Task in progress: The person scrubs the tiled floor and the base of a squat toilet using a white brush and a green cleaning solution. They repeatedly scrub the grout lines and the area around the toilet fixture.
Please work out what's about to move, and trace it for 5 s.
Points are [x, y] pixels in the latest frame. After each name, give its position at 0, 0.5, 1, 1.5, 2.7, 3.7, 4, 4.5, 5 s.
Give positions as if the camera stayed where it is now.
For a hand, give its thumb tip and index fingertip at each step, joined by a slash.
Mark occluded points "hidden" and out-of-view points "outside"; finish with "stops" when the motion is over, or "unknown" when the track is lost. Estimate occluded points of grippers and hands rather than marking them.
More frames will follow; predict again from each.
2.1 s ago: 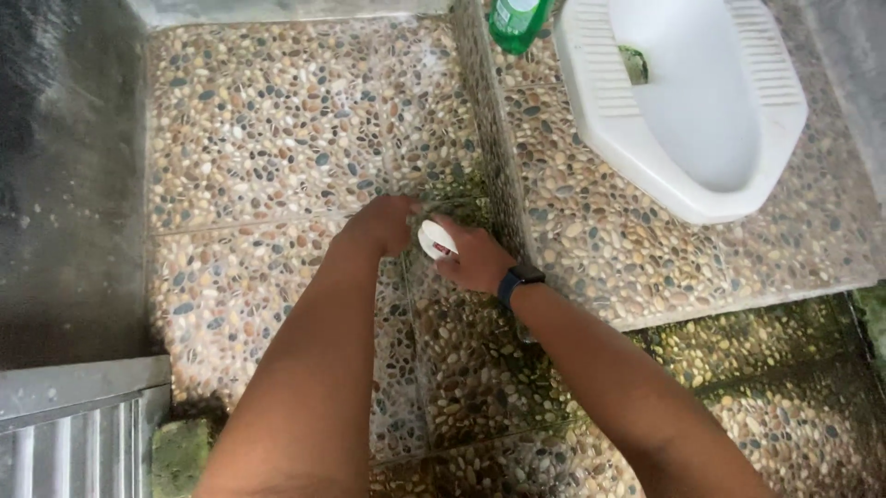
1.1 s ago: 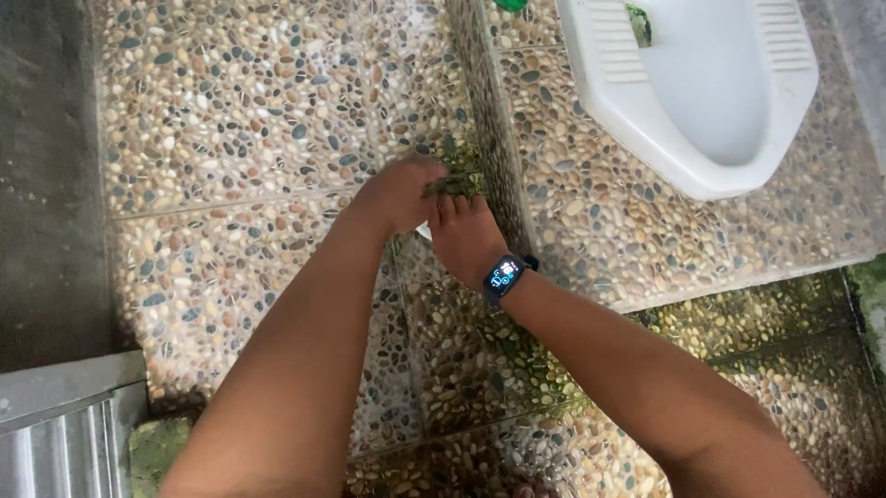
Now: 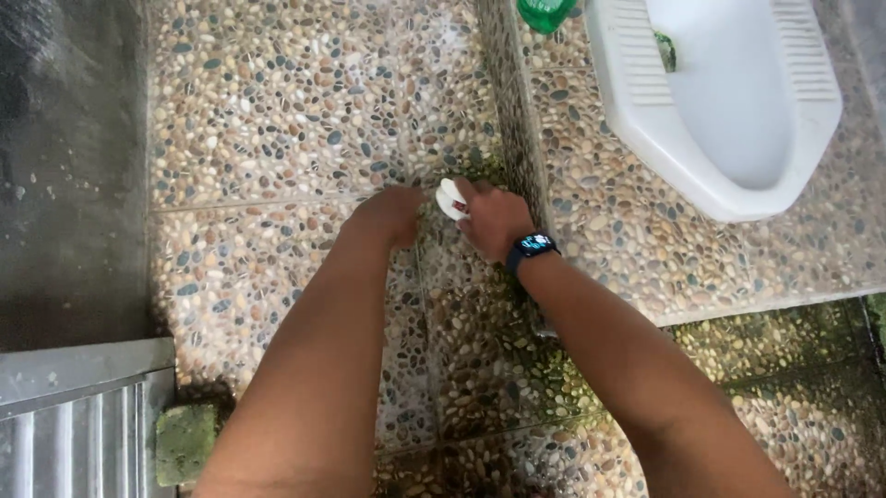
white scrub brush: [454, 202] [442, 211] [450, 220] [461, 188] [444, 205] [439, 239] [459, 241] [471, 207] [474, 188]
left hand: [399, 234]/[415, 209] [399, 232]/[413, 209] [403, 230]/[411, 194] [402, 232]/[408, 196] [404, 232]/[411, 202] [401, 231]/[419, 209] [392, 231]/[409, 203] [398, 230]/[418, 200] [398, 235]/[404, 224]
right hand: [463, 223]/[460, 179] [458, 228]/[444, 188] [464, 240]/[447, 194] [469, 210]/[465, 160] [451, 228]/[445, 172] [449, 258]/[429, 206] [476, 264]/[458, 212] [471, 229]/[491, 178] [475, 214]/[488, 158]

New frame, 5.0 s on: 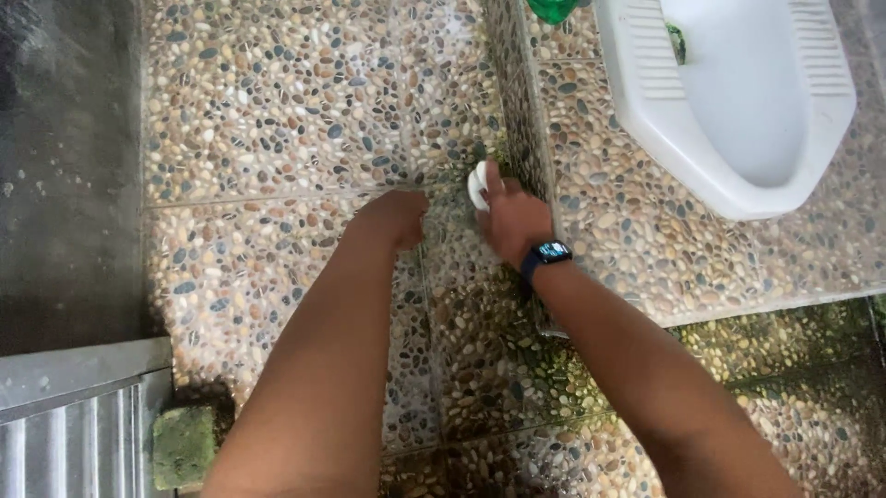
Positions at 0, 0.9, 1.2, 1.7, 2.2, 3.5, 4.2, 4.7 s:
white scrub brush: [480, 188] [442, 199] [443, 203] [457, 190] [452, 207] [466, 254] [466, 277] [468, 290]
left hand: [402, 235]/[407, 224] [403, 237]/[415, 208] [400, 235]/[404, 206] [401, 239]/[406, 201] [400, 236]/[407, 206] [442, 304]/[435, 244] [470, 318]/[424, 273] [474, 322]/[424, 257]
right hand: [482, 215]/[495, 157] [445, 224]/[444, 172] [447, 225]/[442, 172] [456, 214]/[472, 162] [455, 228]/[455, 177] [479, 278]/[462, 220] [482, 294]/[451, 249] [485, 304]/[450, 264]

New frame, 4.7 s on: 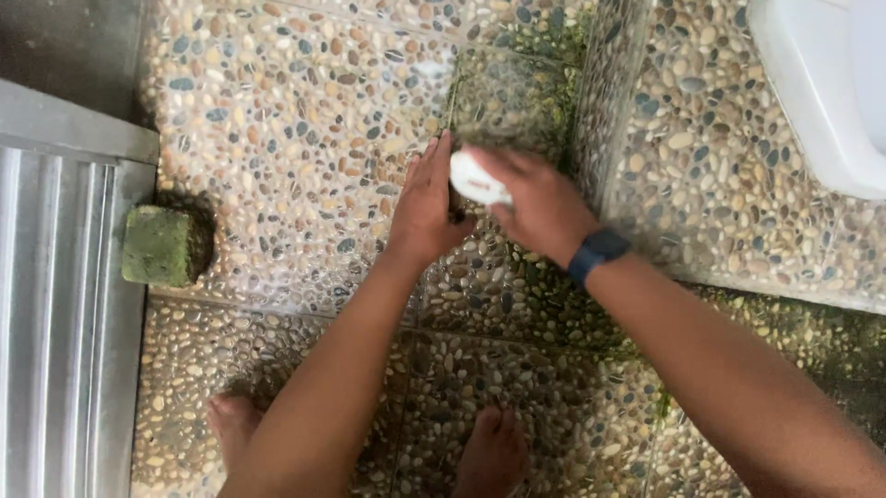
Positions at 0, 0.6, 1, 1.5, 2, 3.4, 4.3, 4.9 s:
white scrub brush: [479, 181] [489, 184] [489, 190] [498, 165] [515, 161] [515, 162] [528, 161] [532, 161]
left hand: [473, 223]/[442, 128] [472, 223]/[447, 127] [478, 224]/[450, 127] [492, 203]/[485, 122] [482, 158]/[506, 131] [491, 179]/[499, 159] [503, 161]/[508, 150] [502, 166]/[511, 154]
right hand: [492, 204]/[469, 143] [506, 207]/[486, 150] [508, 215]/[489, 161] [506, 193]/[500, 132] [515, 187]/[527, 138] [525, 182]/[517, 132] [543, 169]/[536, 131] [548, 175]/[541, 132]

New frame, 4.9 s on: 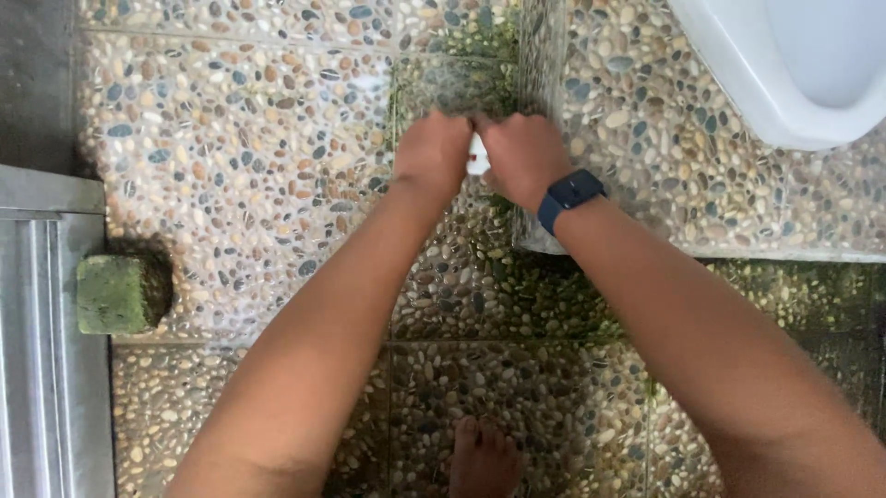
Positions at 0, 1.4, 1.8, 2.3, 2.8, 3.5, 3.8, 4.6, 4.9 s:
right hand: [495, 166]/[481, 125] [488, 169]/[478, 124] [493, 175]/[477, 130] [490, 178]/[481, 123] [491, 174]/[481, 127] [488, 183]/[475, 136] [487, 184]/[481, 133] [491, 161]/[478, 118] [498, 156]/[489, 105]

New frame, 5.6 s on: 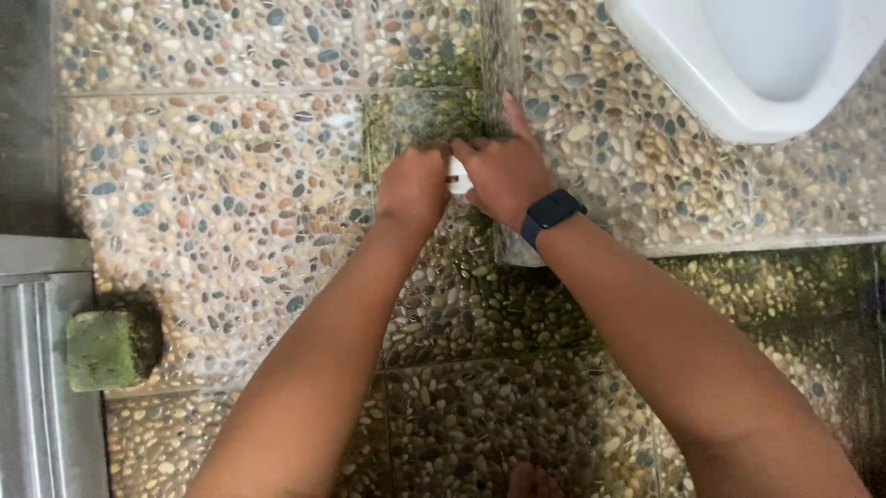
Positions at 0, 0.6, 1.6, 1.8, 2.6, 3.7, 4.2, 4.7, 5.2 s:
white scrub brush: [458, 176] [457, 197] [450, 190] [444, 182] [432, 209] [437, 218] [435, 195] [407, 186] [395, 215]
left hand: [438, 182]/[442, 166] [431, 199]/[442, 184] [424, 204]/[428, 189] [424, 199]/[424, 178] [412, 209]/[411, 198] [411, 232]/[413, 209] [408, 224]/[413, 194] [395, 231]/[385, 156] [349, 167]/[355, 174]
right hand: [476, 192]/[462, 146] [466, 225]/[461, 167] [463, 216]/[451, 177] [457, 201]/[450, 168] [441, 230]/[427, 193] [449, 242]/[443, 209] [449, 220]/[439, 186] [420, 213]/[417, 175] [417, 239]/[400, 198]

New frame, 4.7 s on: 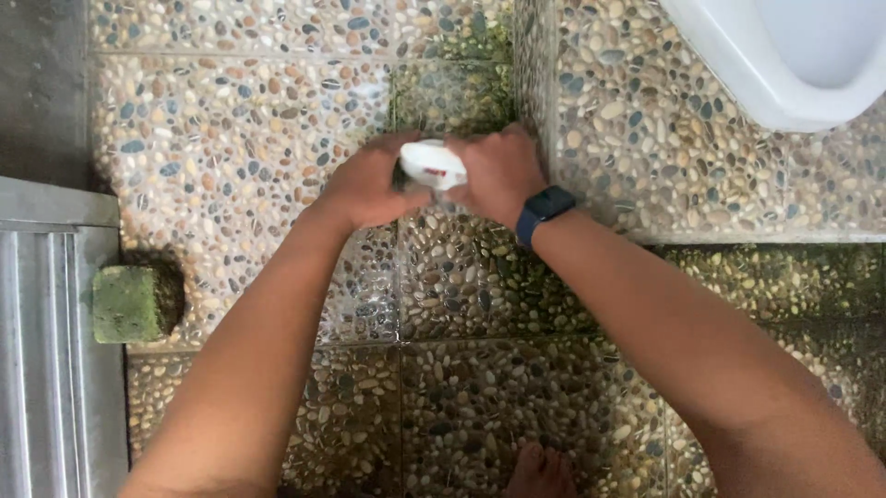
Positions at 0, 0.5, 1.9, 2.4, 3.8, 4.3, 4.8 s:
white scrub brush: [435, 166] [421, 194] [423, 185] [442, 178] [471, 150] [471, 137] [492, 113]
left hand: [420, 210]/[415, 134] [379, 143]/[384, 150] [391, 143]/[399, 148] [438, 194]/[438, 141] [441, 176]/[468, 122] [474, 125]/[457, 113] [505, 110]/[459, 75]
right hand: [446, 195]/[446, 156] [441, 220]/[427, 177] [439, 217]/[427, 173] [458, 208]/[446, 166] [473, 190]/[492, 139] [486, 183]/[484, 122] [507, 100]/[496, 88]

